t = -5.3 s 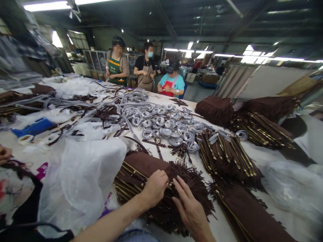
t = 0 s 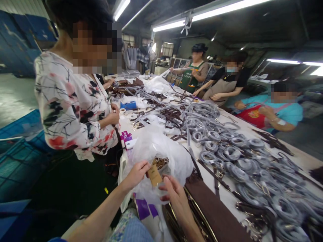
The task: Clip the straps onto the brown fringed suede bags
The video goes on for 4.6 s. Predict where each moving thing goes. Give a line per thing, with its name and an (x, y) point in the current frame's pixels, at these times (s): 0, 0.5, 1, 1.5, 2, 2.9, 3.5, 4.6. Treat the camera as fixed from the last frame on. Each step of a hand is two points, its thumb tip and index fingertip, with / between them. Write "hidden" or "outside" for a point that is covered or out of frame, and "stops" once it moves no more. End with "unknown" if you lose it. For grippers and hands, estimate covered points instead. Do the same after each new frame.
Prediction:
kraft paper hang tag with string: (154, 175) (162, 177) (226, 213) outside outside hidden hidden hidden
translucent white plastic bag of tags: (159, 163) (198, 178) stops
left hand: (152, 164)/(149, 171) (158, 180)/(160, 170) (195, 205)/(200, 217) outside outside outside outside outside
right hand: (166, 178)/(162, 178) (166, 179)/(167, 186) (235, 226)/(225, 226) outside outside outside outside outside

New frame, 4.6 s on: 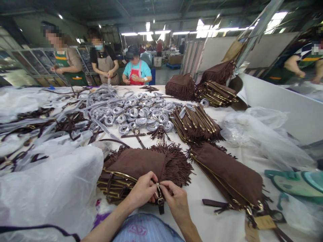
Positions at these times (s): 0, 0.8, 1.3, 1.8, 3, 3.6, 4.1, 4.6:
brown fringed suede bag: (144, 163) (144, 163) (144, 163) (144, 163) (144, 163) (144, 163) (144, 163) (147, 170)
kraft paper hang tag with string: hidden hidden hidden (168, 193) hidden (161, 172) (171, 181) (163, 196)
left hand: (155, 188)/(157, 183) (155, 182)/(156, 183) (157, 169)/(158, 172) (161, 178)/(162, 184) (167, 187)/(165, 191) (158, 175)/(156, 177) (160, 189)/(165, 186) (104, 200)/(109, 202)
right hand: (161, 187)/(158, 187) (160, 187)/(158, 187) (161, 174)/(160, 180) (165, 174)/(163, 181) (168, 181)/(168, 182) (176, 174)/(171, 174) (175, 186)/(173, 181) (143, 207)/(136, 204)

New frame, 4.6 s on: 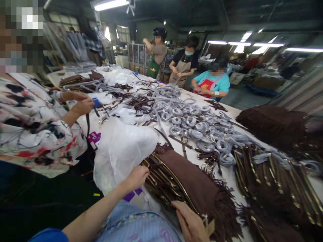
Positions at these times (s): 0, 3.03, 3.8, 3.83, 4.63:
brown fringed suede bag: (189, 183) (189, 179) (190, 181) (190, 181) (183, 179)
left hand: (146, 175)/(148, 179) (200, 220)/(199, 219) (186, 177)/(182, 176) (186, 178)/(182, 177) (198, 197)/(201, 201)
right hand: (180, 214)/(174, 205) (200, 224)/(192, 230) (205, 215)/(195, 200) (204, 215)/(194, 199) (214, 200)/(207, 203)

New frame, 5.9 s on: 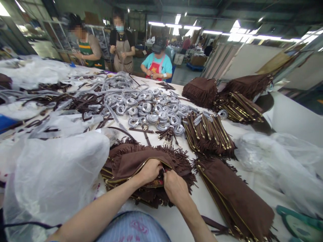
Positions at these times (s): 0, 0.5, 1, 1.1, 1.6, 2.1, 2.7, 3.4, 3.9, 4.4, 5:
brown fringed suede bag: (147, 165) (146, 165) (148, 166) (147, 165) (147, 164) (147, 165) (145, 164) hidden hidden hidden (143, 170)
coiled grey-wrapped strap with gold clasp: hidden hidden hidden hidden hidden hidden hidden hidden (133, 123) (138, 161) (132, 174)
left hand: (160, 166)/(167, 167) (160, 169)/(168, 168) (159, 170)/(166, 168) (159, 169)/(167, 167) (158, 169)/(163, 171) (159, 170)/(169, 166) (162, 167)/(169, 166) (153, 139)/(155, 141) (142, 121)/(145, 122) (153, 141)/(158, 139) (151, 171)/(158, 159)
right hand: (167, 173)/(165, 179) (164, 177)/(164, 185) (158, 181)/(163, 182) (160, 182)/(164, 183) (169, 175)/(165, 187) (165, 173)/(163, 180) (165, 173)/(162, 179) unknown

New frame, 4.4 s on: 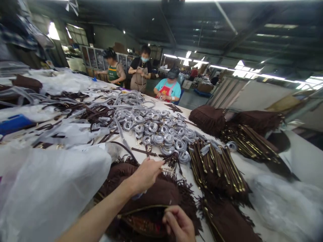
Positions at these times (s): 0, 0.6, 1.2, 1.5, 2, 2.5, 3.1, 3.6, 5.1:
brown fringed suede bag: hidden (143, 206) (147, 203) (148, 204) (149, 202) (147, 202) (148, 201) (148, 201) (148, 204)
coiled grey-wrapped strap with gold clasp: (139, 193) (130, 209) (132, 211) (134, 214) (136, 215) (134, 217) (135, 217) (134, 217) (137, 239)
left hand: (159, 171)/(164, 168) (152, 209)/(162, 194) (161, 207)/(163, 215) (168, 220)/(170, 230) (168, 230)/(170, 241) (169, 229)/outside (167, 231)/outside (165, 230)/(165, 241) (133, 207)/(131, 211)

